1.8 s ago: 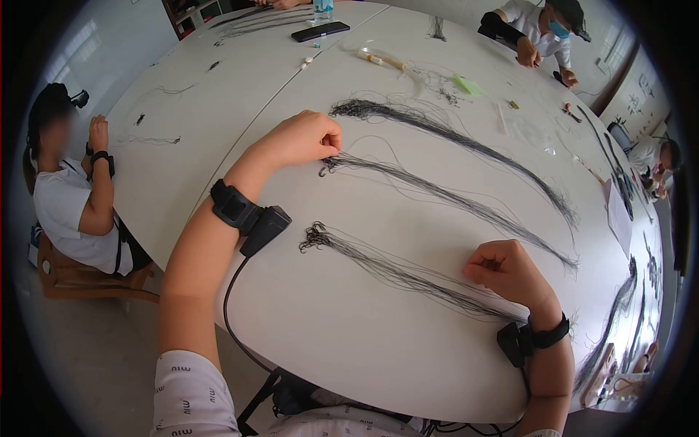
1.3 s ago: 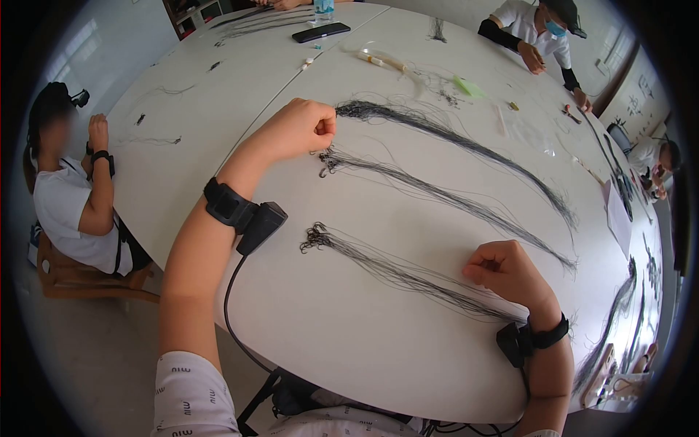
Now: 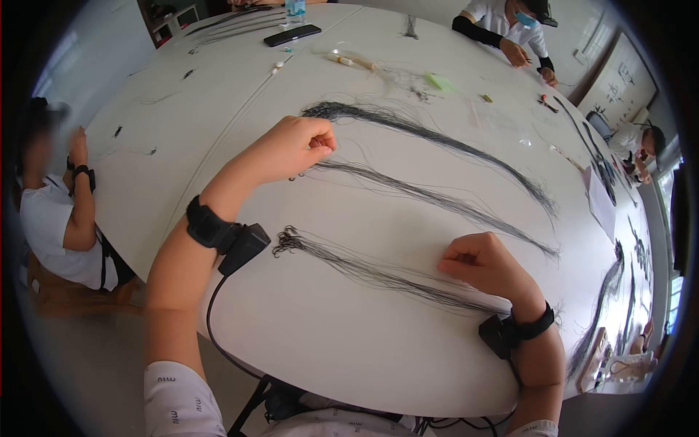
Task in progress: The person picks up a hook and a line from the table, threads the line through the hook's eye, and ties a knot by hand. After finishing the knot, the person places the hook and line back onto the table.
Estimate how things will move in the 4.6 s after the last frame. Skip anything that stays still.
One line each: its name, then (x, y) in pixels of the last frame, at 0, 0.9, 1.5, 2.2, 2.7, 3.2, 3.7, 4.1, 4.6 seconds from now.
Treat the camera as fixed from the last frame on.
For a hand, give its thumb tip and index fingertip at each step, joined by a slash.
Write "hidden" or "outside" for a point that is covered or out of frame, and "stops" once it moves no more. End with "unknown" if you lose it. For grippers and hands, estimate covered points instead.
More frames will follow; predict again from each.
fishing hook with thin black line: (331, 154) (383, 204) (382, 198) (371, 195) (374, 194) (397, 224) (409, 237) stops
left hand: (327, 151)/(326, 148) (367, 205)/(372, 204) (365, 197)/(373, 197) (365, 195)/(366, 196) (369, 192)/(368, 193) (391, 227)/(398, 215) (405, 238)/(410, 222) stops
right hand: (445, 267)/(449, 268) (510, 224)/(517, 234) (587, 239)/(596, 253) (585, 263)/(593, 265) (523, 260)/(522, 256) (451, 254)/(442, 227) (417, 243)/(414, 239) (417, 244)/(414, 240) (417, 244)/(415, 246)

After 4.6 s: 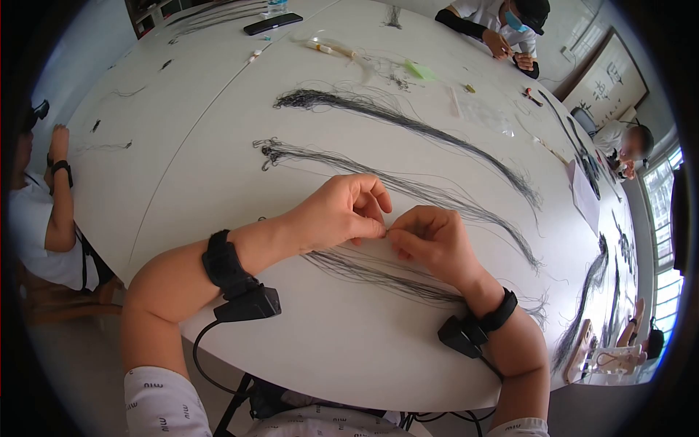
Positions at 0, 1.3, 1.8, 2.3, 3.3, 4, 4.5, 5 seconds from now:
left hand: (383, 231)/(384, 213) (385, 232)/(384, 228) (383, 229)/(386, 227) (386, 227)/(393, 221) (384, 229)/(391, 225) (382, 228)/(384, 226) (384, 235)/(391, 228) (376, 222)/(382, 217)
right hand: (395, 235)/(392, 237) (405, 231)/(403, 234) (399, 233)/(396, 229) (403, 227)/(398, 229) (403, 228)/(399, 234) (402, 239)/(399, 237) (402, 238)/(398, 238) (423, 232)/(422, 235)

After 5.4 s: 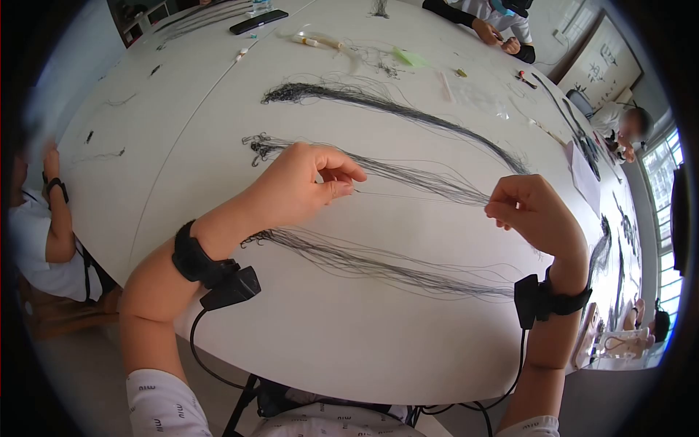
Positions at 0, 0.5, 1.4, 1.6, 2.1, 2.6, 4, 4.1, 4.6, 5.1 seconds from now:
fishing hook with thin black line: (358, 192) (282, 192) (251, 214) (249, 215) hidden hidden hidden hidden hidden hidden
left hand: (351, 187)/(360, 181) (266, 184)/(270, 184) (242, 210)/(246, 207) (238, 200)/(244, 197) (243, 158)/(240, 156) (257, 151)/(251, 149) (257, 141)/(256, 135) (254, 137)/(252, 131) (252, 148)/(247, 147) (264, 142)/(250, 145)
right hand: (489, 209)/(496, 216) (557, 242)/(559, 245) (562, 280)/(564, 274) (548, 262)/(550, 255) (466, 242)/(471, 242) (455, 245)/(460, 242) stops

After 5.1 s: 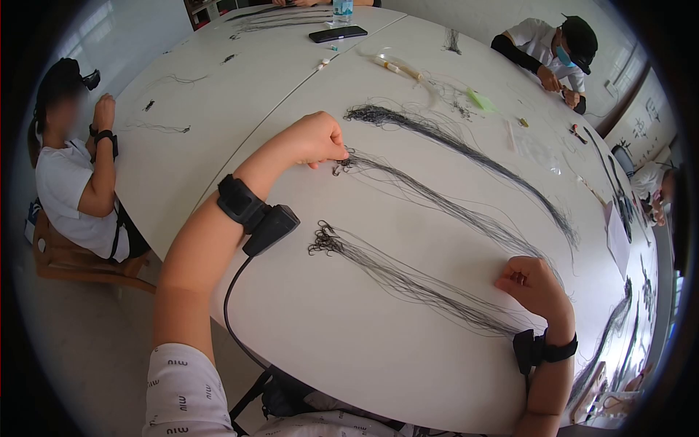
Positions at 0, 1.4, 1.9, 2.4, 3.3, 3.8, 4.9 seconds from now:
thin bundle of hooked black lines: (450, 206) (450, 206) (450, 206) (450, 208) (455, 217) (456, 219) (472, 223)
left hand: (345, 157)/(331, 157) (331, 149)/(333, 148) (320, 170)/(329, 173) (343, 180)/(364, 157) (340, 173)/(346, 171) (339, 151)/(349, 140) (406, 169)/(411, 168)

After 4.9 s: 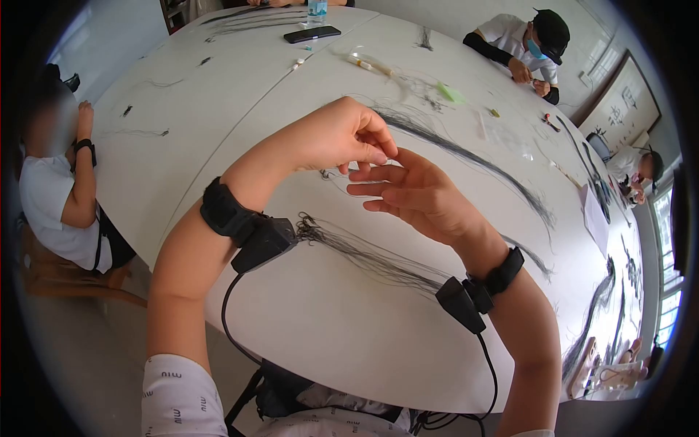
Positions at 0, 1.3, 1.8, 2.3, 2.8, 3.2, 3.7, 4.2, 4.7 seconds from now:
fishing hook with thin black line: (391, 160) (341, 160) (349, 162) (364, 199) (419, 221) (443, 232) (438, 239) (443, 233) (439, 238)
left hand: (381, 157)/(385, 156) (335, 162)/(332, 162) (342, 158)/(338, 157) (355, 197)/(354, 193) (407, 220)/(407, 219) (438, 232)/(444, 220) (429, 244)/(432, 237) stops
right hand: (382, 192)/(369, 147) (554, 255)/(553, 259) (562, 287)/(562, 277) (502, 270)/(501, 254) (484, 251)/(480, 222) (443, 249)/(441, 219) (445, 243)/(442, 245) (481, 219)/(468, 229) (465, 232)/(467, 239)

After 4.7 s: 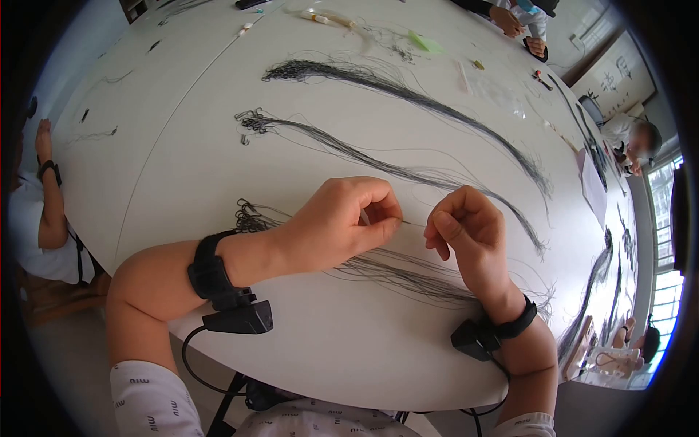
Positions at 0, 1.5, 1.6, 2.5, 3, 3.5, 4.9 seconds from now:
left hand: (398, 227)/(396, 222) (392, 236)/(385, 233) (389, 233)/(382, 232) (400, 222)/(389, 231) (403, 218)/(397, 229) (404, 231)/(410, 218) (396, 205)/(399, 206)
right hand: (441, 213)/(444, 222) (413, 238)/(410, 232) (412, 238)/(407, 232) (409, 238)/(405, 229) (410, 233)/(404, 229) (418, 223)/(412, 228) (420, 229)/(411, 220)

